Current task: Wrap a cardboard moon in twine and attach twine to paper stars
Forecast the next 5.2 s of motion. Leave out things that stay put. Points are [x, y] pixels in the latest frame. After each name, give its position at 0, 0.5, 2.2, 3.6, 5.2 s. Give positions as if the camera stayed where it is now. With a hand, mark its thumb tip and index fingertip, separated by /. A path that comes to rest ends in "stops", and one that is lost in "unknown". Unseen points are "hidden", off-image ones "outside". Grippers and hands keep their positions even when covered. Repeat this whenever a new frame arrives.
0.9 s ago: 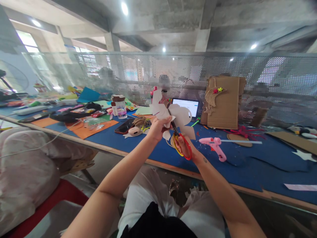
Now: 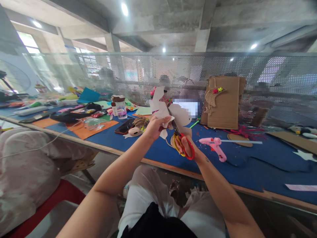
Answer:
white and red paper star cutout: [162, 113] [165, 114] [165, 115] [157, 121] [170, 133]
left hand: [172, 118]/[168, 120] [176, 121]/[172, 124] [173, 124]/[168, 122] [163, 132]/[160, 132] [174, 135]/[173, 134]
right hand: [183, 137]/[180, 148] [186, 137]/[182, 148] [188, 136]/[179, 146] [179, 141]/[177, 149] [176, 132]/[177, 135]

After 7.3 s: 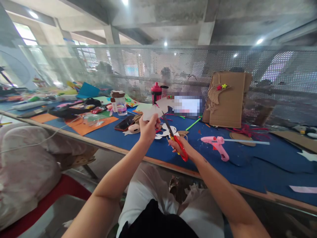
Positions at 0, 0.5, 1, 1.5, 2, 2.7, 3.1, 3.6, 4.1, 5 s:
white and red paper star cutout: [151, 114] [154, 115] [156, 115] [157, 116] [157, 114] [155, 111] [155, 111] [156, 113] [156, 113] [158, 114]
white paper offcut: [165, 104] [168, 105] [170, 105] [171, 105] [175, 107] [177, 116] [177, 117] [178, 117] [178, 117] [181, 119]
left hand: [159, 115]/[156, 118] [164, 114]/[159, 120] [165, 115]/[160, 121] [167, 115]/[163, 122] [167, 115]/[162, 122] [165, 116]/[158, 119] [164, 118]/[158, 119] [165, 119]/[159, 120] [165, 119]/[159, 122] [168, 120]/[162, 123]

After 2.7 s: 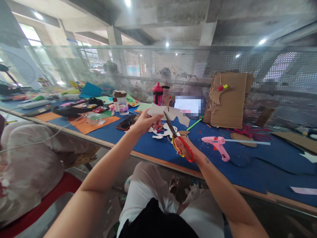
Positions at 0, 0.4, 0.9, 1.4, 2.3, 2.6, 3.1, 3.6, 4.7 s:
white and red paper star cutout: [157, 111] [156, 111] [157, 112] [157, 113] [160, 113] [160, 113] [161, 113] [162, 113] [164, 116]
left hand: [166, 116]/[159, 119] [165, 117]/[160, 119] [166, 118]/[161, 120] [167, 118]/[160, 121] [169, 119]/[163, 123] [169, 119]/[162, 123] [170, 117]/[164, 120] [170, 117]/[165, 120] [171, 119]/[168, 121]

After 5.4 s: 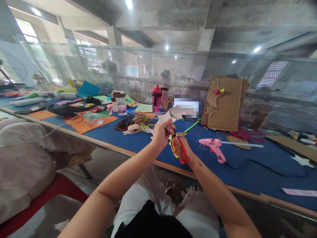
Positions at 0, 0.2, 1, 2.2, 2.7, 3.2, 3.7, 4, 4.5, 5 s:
red and yellow scissors: [177, 141] [176, 142] [178, 141] [179, 141] [179, 141] [183, 137] [185, 135] [182, 135] [185, 134] [186, 133]
white and red paper star cutout: [165, 118] [165, 119] [165, 118] [164, 118] [162, 118] [160, 121] [171, 127] [174, 129] [174, 131] [172, 127]
white paper offcut: [178, 111] [177, 111] [176, 111] [177, 113] [180, 115] [172, 141] stops
left hand: [171, 119]/[170, 123] [172, 118]/[172, 122] [173, 118]/[170, 122] [172, 118]/[169, 121] [170, 119]/[167, 122] [168, 124]/[163, 126] [178, 133]/[173, 135] [175, 129]/[171, 134] [174, 134]/[171, 134] [171, 128]/[166, 131]
right hand: [172, 136]/[174, 148] [173, 136]/[174, 146] [174, 136]/[176, 148] [176, 135]/[178, 150] [176, 135]/[179, 151] [180, 130]/[182, 145] [176, 132]/[178, 137] [173, 134]/[175, 137] [178, 131]/[183, 137] [179, 127]/[180, 135]

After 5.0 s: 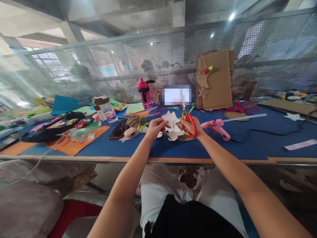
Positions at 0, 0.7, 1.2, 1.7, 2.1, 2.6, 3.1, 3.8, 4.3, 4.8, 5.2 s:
red and yellow scissors: [187, 122] [191, 119] [188, 121] [188, 122] [188, 122] [192, 120] [188, 121] [181, 128] stops
white and red paper star cutout: [171, 120] [177, 117] [174, 121] [173, 122] [173, 121] [171, 120] [174, 121] [160, 114] [159, 111] [162, 110] [162, 109]
small white paper star: [167, 118] [150, 112] [157, 114] [161, 122] hidden hidden hidden hidden hidden hidden hidden
left hand: [170, 121]/[166, 126] [151, 114]/[148, 119] [158, 116]/[153, 121] [163, 123]/[157, 123] [172, 124]/[172, 126] [171, 121]/[170, 128] [174, 125]/[170, 115] [163, 114]/[162, 118] [163, 109]/[162, 113] [166, 108]/[163, 116] [168, 109]/[165, 117]
right hand: [178, 118]/[181, 126] [183, 116]/[186, 122] [181, 120]/[185, 125] [180, 121]/[183, 127] [180, 120]/[183, 128] [183, 115]/[183, 122] [179, 120]/[182, 126] [177, 123]/[175, 130] [173, 128]/[173, 133] [176, 126]/[175, 132] [178, 124]/[175, 133]

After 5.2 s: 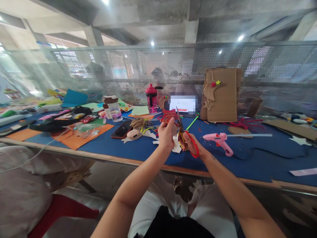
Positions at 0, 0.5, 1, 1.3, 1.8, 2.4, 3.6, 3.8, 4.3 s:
white and red paper star cutout: [169, 116] [169, 116] [168, 116] [168, 116] [169, 117] [167, 119] [163, 123] stops
left hand: [175, 116]/[171, 124] [174, 117]/[171, 122] [175, 117]/[170, 122] [174, 117]/[171, 121] [175, 118]/[171, 122] [172, 119]/[172, 124] [159, 124]/[157, 131] [162, 128]/[159, 132] [164, 126]/[162, 133]
right hand: [183, 132]/[179, 142] [183, 133]/[181, 142] [183, 134]/[183, 143] [182, 133]/[184, 142] [181, 135]/[183, 143] [185, 135]/[186, 144] [187, 138]/[189, 147] [186, 139]/[189, 148] [189, 140]/[189, 151]

